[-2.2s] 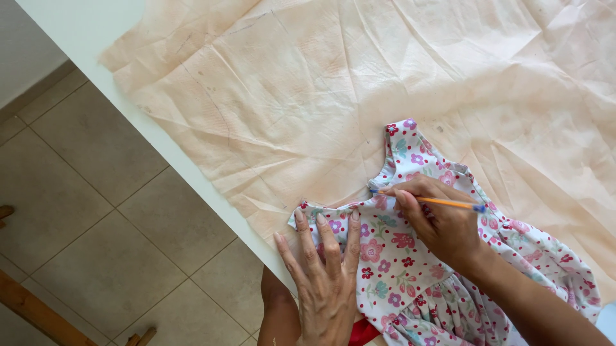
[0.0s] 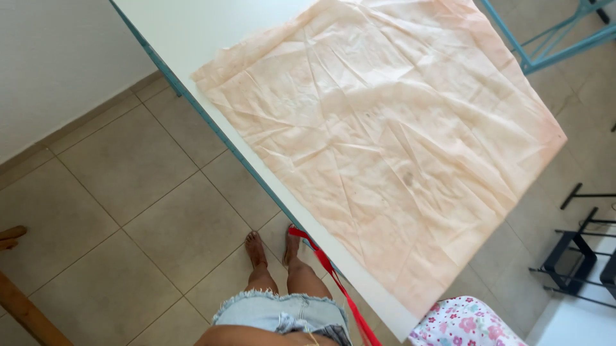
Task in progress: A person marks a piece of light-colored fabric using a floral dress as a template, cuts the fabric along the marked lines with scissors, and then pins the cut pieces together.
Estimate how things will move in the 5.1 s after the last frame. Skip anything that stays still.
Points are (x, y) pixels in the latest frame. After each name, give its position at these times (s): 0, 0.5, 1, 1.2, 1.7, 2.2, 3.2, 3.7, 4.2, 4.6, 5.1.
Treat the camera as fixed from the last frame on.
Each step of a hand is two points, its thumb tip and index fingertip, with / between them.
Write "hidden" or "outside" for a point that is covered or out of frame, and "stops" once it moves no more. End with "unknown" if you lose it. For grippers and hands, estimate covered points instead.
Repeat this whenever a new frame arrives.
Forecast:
floral dress with red ribbon: hidden outside (417, 342) (277, 294) (14, 46) outside hidden hidden hidden hidden hidden
orange pen with blue ends: hidden hidden outside outside (450, 285) (400, 256) (377, 235) (372, 252) (376, 247) (382, 241) (394, 227)

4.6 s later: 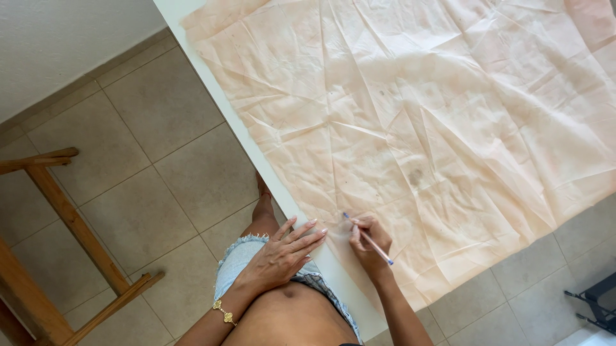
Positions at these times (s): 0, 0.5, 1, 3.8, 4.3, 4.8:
orange pen with blue ends: (369, 239) (388, 227) (458, 178) (441, 182) stops
gold-handled scissors: hidden hidden hidden outside (328, 164) (277, 231)
left hand: (309, 255)/(325, 236) (309, 255)/(325, 236) (313, 256)/(326, 237) outside unknown
right hand: (356, 226)/(357, 226) (375, 213)/(375, 215) (448, 185)/(450, 203) outside (294, 179)/(305, 179) (248, 234)/(262, 232)

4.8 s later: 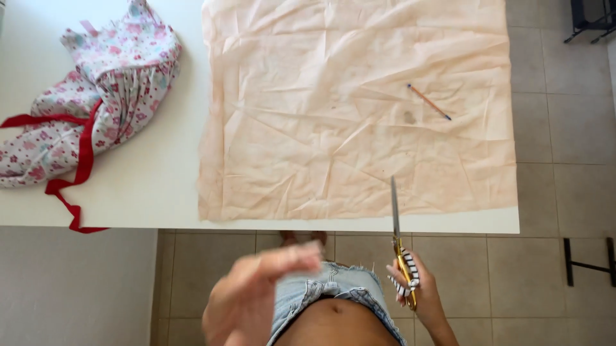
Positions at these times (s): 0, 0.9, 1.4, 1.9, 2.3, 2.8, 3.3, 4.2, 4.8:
gold-handled scissors: (398, 245) (319, 246) (259, 234) (253, 216) (266, 188) (320, 203) (348, 278) (339, 235) (336, 233)
left hand: (257, 293)/(267, 245) (210, 195)/(200, 171) (206, 194)/(196, 172) (205, 195)/(195, 172) (209, 195)/(200, 171) (209, 196)/(201, 173) (273, 228)/(281, 214) (305, 225)/(312, 208) (304, 224)/(312, 208)
right hand: (388, 268)/(391, 257) (309, 268)/(313, 255) (254, 257)/(259, 238) (247, 237)/(253, 219) (259, 210)/(268, 192) (309, 225)/(320, 211) (339, 300)/(337, 294) (337, 255)/(335, 256) (333, 254)/(335, 261)

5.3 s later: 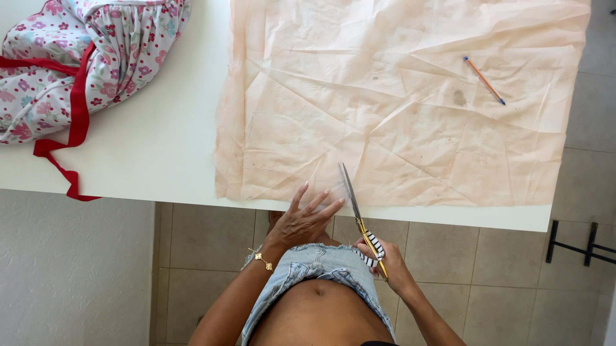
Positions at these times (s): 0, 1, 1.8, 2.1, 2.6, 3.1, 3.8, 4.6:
gold-handled scissors: (361, 223) (355, 208) (354, 215) (350, 214) (330, 206) (325, 185) (317, 188) (320, 192)
left hand: (330, 216)/(343, 202) (329, 221)/(343, 207) (328, 216)/(330, 194) (318, 204)/(322, 185) (308, 181)/(322, 177) (312, 170)/(323, 176) (312, 169)/(322, 175) (308, 167)/(321, 175)
right hand: (358, 244)/(356, 252) (349, 226)/(352, 237) (351, 234)/(348, 244) (346, 236)/(340, 244) (318, 218)/(305, 224) (311, 197)/(290, 200) (305, 182)/(285, 195) (299, 192)/(286, 206)

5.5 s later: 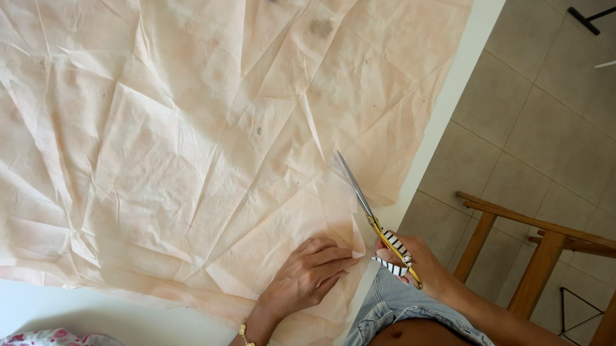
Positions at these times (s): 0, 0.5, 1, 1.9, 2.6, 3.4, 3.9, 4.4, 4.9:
gold-handled scissors: (373, 221) (377, 215) (384, 214) (378, 196) (380, 191) (376, 199) (503, 194) (514, 128) (473, 115)
left hand: (346, 267)/(358, 258) (348, 268)/(357, 258) (345, 266)/(354, 257) (341, 263)/(354, 258) (340, 264)/(353, 256) (344, 270)/(352, 263) (434, 208)/(422, 176) (459, 133)/(441, 113) (438, 131)/(443, 106)
right hand: (379, 249)/(383, 262) (384, 246)/(391, 253) (391, 242)/(399, 249) (388, 213)/(397, 228) (387, 221)/(407, 222) (386, 226)/(406, 228) (509, 221)/(513, 233) (532, 147)/(538, 160) (489, 135)/(499, 144)

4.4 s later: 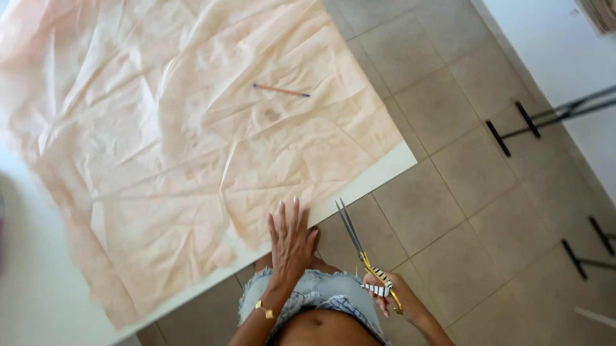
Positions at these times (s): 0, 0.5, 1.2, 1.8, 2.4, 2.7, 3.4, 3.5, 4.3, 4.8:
gold-handled scissors: (365, 259) (336, 228) (335, 224) (325, 212) (323, 209) (317, 201) (311, 194) (310, 190) (309, 185) (307, 179)
left hand: (316, 232)/(306, 209) (310, 225)/(315, 208) (311, 224)/(313, 207) (312, 223)/(314, 206) (308, 223)/(314, 207) (309, 225)/(312, 209) (308, 227)/(313, 215) (308, 228)/(312, 215) (304, 230)/(310, 214) (301, 228)/(311, 211)
right hand: (366, 279)/(369, 294) (336, 247)/(343, 260) (334, 245)/(346, 254) (324, 228)/(341, 240) (322, 227)/(342, 238) (317, 218)/(328, 231) (310, 210)/(321, 224) (309, 207)/(320, 221) (306, 201)/(315, 214) (311, 194)/(303, 200)

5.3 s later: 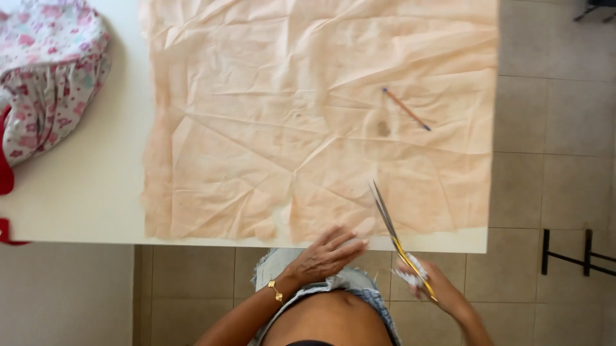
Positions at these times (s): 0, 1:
gold-handled scissors: (397, 243) (442, 220)
left hand: (346, 257)/(365, 249) (371, 251)/(365, 239)
right hand: (401, 268)/(409, 281) (464, 233)/(477, 226)

